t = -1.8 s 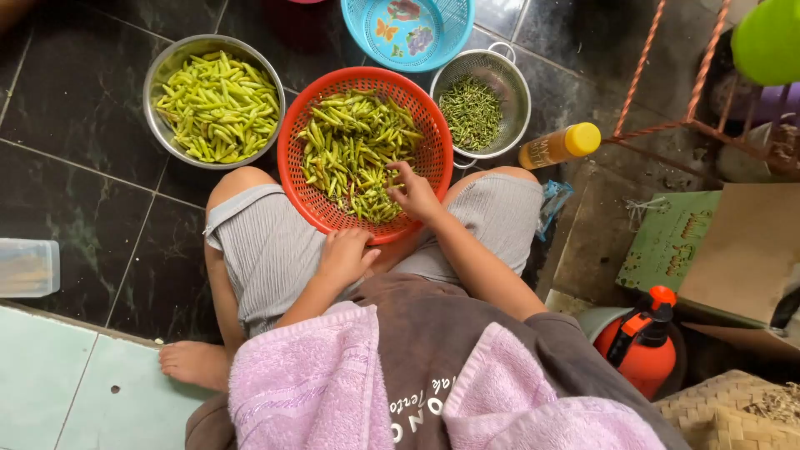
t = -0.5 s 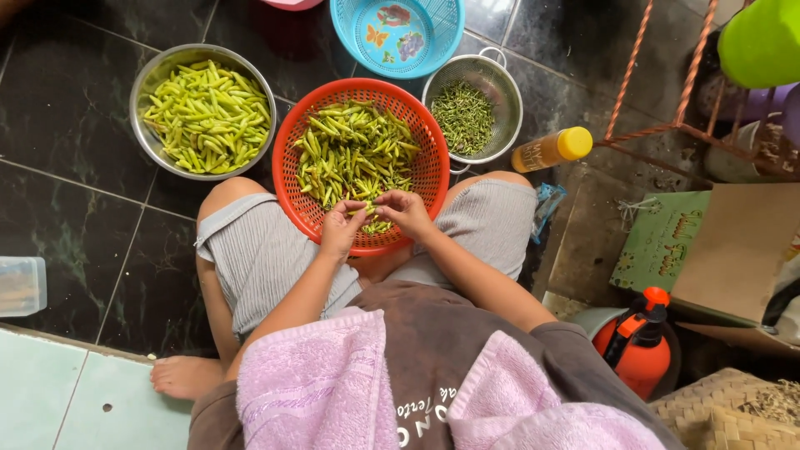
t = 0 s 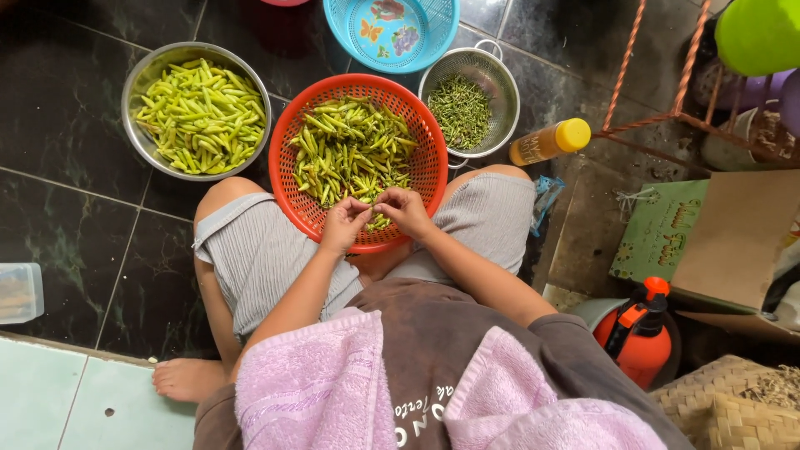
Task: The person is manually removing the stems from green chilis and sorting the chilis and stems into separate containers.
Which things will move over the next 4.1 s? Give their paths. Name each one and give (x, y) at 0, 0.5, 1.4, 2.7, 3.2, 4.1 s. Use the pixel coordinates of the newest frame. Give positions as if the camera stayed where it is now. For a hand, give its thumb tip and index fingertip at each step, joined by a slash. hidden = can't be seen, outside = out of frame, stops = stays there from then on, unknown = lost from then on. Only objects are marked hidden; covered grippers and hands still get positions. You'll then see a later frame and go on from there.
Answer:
handful of green chilis: (366, 209) (362, 201) (350, 199) (358, 204) (351, 199) (355, 199)
left hand: (374, 211)/(370, 204) (368, 204)/(365, 198) (363, 200)/(359, 189) (371, 205)/(372, 200) (363, 196)/(363, 196) (364, 194)/(363, 196)
right hand: (371, 206)/(373, 203) (369, 200)/(368, 198) (398, 192)/(396, 194) (375, 193)/(375, 199) (389, 195)/(393, 188) (367, 194)/(371, 195)

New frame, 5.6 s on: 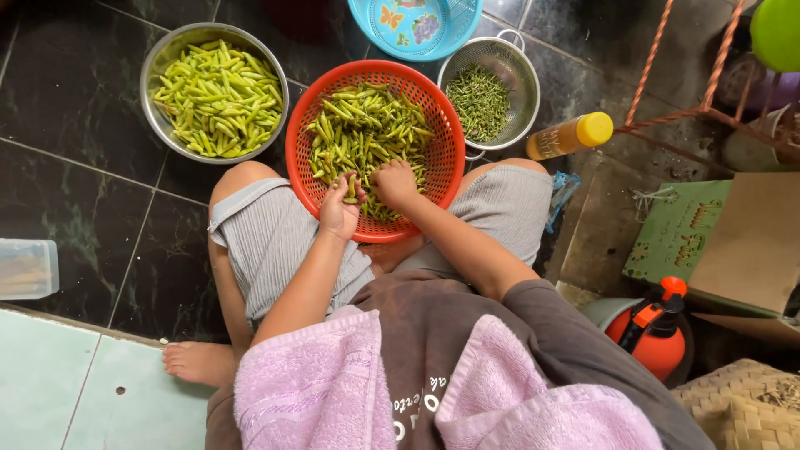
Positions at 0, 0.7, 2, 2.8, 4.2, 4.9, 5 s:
handful of green chilis: (350, 189) (349, 184) (364, 194) (379, 184) (358, 184) (370, 188) (369, 185)
left hand: (343, 174)/(353, 174) (367, 178)/(363, 176) (377, 192)/(376, 184) (383, 188)/(385, 191) (369, 180)/(370, 174) stops
right hand: (374, 189)/(376, 183) (388, 173)/(388, 179) (392, 179)/(390, 169) (378, 182)/(381, 183) (388, 173)/(387, 172) (377, 186)/(381, 178) (383, 180)/(385, 182)

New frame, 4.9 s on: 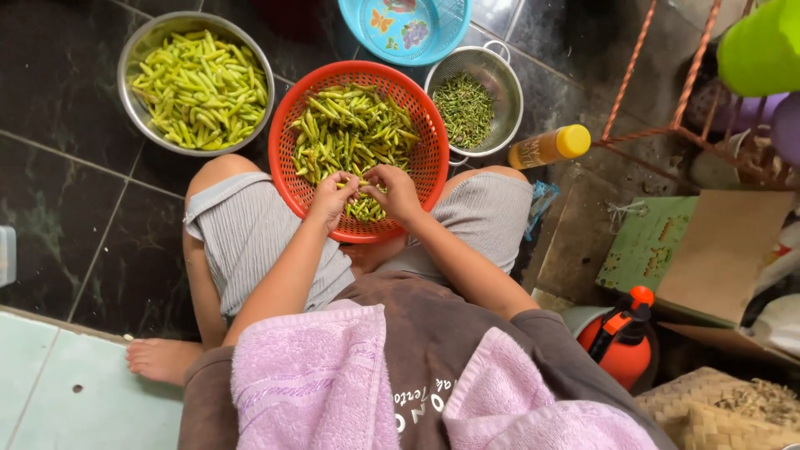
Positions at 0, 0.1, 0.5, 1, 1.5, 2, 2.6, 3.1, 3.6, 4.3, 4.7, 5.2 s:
red plastic colander basket: (359, 151) (359, 151) (359, 151) (359, 151) (359, 151) (359, 151) (359, 151) (362, 150) (345, 174) stops
handful of green chilis: (354, 186) (353, 184) (328, 181) (188, 79) hidden hidden hidden hidden hidden hidden hidden hidden
handful of green chilis: hidden hidden hidden hidden hidden (375, 165) (387, 153) (390, 155) (350, 198) (323, 204) (335, 206) (331, 205)
left hand: (359, 178)/(357, 178) (359, 177)/(358, 177) (328, 159)/(330, 163) (188, 64)/(189, 60) (182, 209)/(178, 205) (190, 301)/(167, 335) (174, 306)/(173, 311) (366, 238)/(351, 222) (351, 204)/(349, 199) (327, 208)/(322, 200) (346, 204)/(345, 199) (345, 204)/(341, 196)
right hand: (361, 185)/(365, 177) (368, 179)/(369, 181) (357, 178)/(360, 181) (361, 180)/(356, 163) (357, 174)/(365, 169) (375, 171)/(377, 165) (389, 146)/(387, 144) (394, 150)/(394, 146) (348, 196)/(349, 193) (340, 205)/(344, 202) (356, 201)/(356, 203) (363, 205)/(362, 201)

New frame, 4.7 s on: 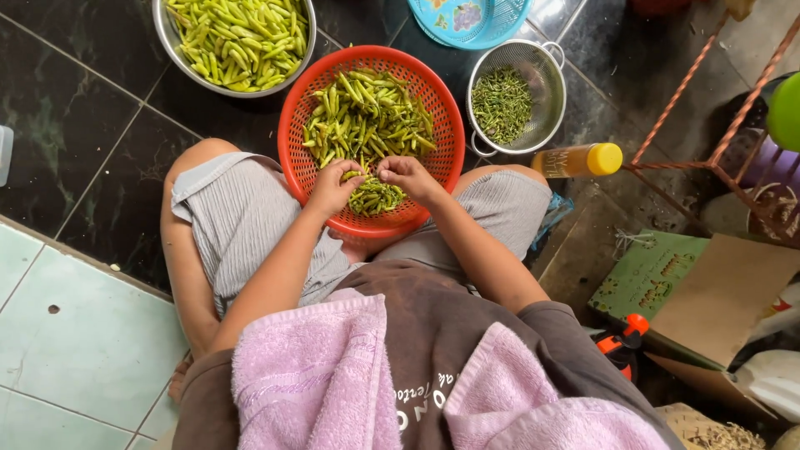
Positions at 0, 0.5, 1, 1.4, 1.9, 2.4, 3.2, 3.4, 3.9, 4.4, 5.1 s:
red plastic colander basket: (371, 141) (371, 141) (371, 141) (371, 141) (371, 141) (371, 141) (371, 141) (371, 141) (371, 146) (367, 137) (351, 149)
handful of green chilis: (352, 175) (348, 172) (364, 174) (349, 180) (349, 181) (353, 180) (224, 46) hidden hidden hidden hidden
left hand: (364, 175)/(364, 170) (363, 175)/(359, 166) (376, 188)/(373, 175) (357, 169)/(357, 161) (360, 174)/(356, 169) (367, 182)/(357, 171) (243, 41)/(228, 36) outside (291, 125)/(263, 111) (298, 138)/(259, 129) (71, 238)/(10, 223)
right hand: (375, 174)/(374, 176) (380, 179)/(380, 175) (373, 179)/(373, 175) (379, 174)/(380, 171) (370, 173)/(372, 175) (366, 182)/(366, 179) (376, 187)/(374, 179) (376, 189)/(373, 181) (427, 159)/(451, 130) (405, 184)/(432, 142) (397, 172)/(416, 132)

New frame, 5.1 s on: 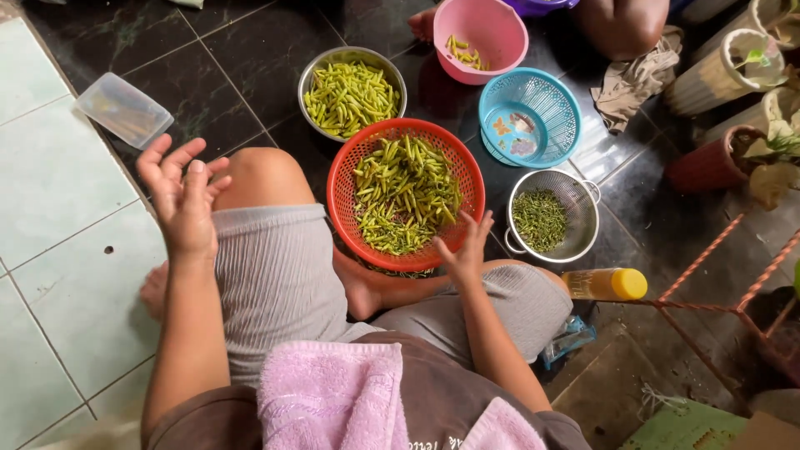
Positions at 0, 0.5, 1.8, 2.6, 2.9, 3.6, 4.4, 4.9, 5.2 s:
red plastic colander basket: (405, 195) (405, 195) (403, 163) (423, 172) stops
two-handled metal strainer: (552, 216) (552, 216) (555, 221) (563, 216) (589, 212) (630, 151) (610, 161) (616, 166) (589, 136)
left hand: (197, 163)/(170, 142) (232, 169)/(201, 117) (342, 173)/(333, 161) (333, 216)/(328, 178) (336, 192)/(345, 175) (281, 135)/(278, 105) (385, 281)/(369, 252) (398, 327)/(407, 303) (397, 326)/(404, 302)
right hand: (433, 238)/(458, 212) (354, 312)/(347, 281) (552, 247)/(537, 260) (553, 249)/(557, 265) (574, 248)/(581, 257) (612, 208)/(616, 212) (585, 208)/(588, 217) (593, 210)/(597, 216) (574, 180)/(577, 184)

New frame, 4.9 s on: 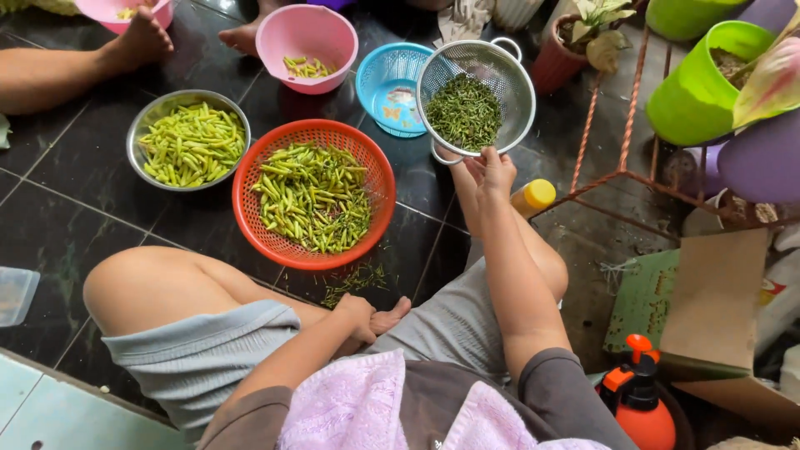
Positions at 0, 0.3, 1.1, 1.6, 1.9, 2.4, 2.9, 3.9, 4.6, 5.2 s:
red plastic colander basket: (314, 194) (314, 194) (313, 199) (313, 217) (307, 220) (318, 226) stops
two-handled metal strainer: (476, 98) (442, 82) (404, 126) (401, 150) stops
handful of green chilis: hidden hidden hidden hidden hidden (313, 267) (316, 262) (304, 258) (290, 253) (320, 259)
left hand: (372, 342)/(372, 314) (373, 340)/(369, 314) (343, 283)/(344, 271) (306, 298)/(314, 294) (296, 285)/(304, 287) (315, 274)/(313, 261) (314, 269)/(315, 267) (307, 255)/(300, 256) (306, 245)/(304, 247) (325, 265)/(324, 258)
right hand: (482, 145)/(489, 147) (455, 126)/(460, 129) (418, 162)/(448, 167) (359, 244)/(364, 242) (330, 265)/(323, 259) (316, 268)/(315, 267) (318, 264)/(319, 262) (320, 271)/(323, 271) (320, 268)/(320, 265) (324, 255)/(323, 255)

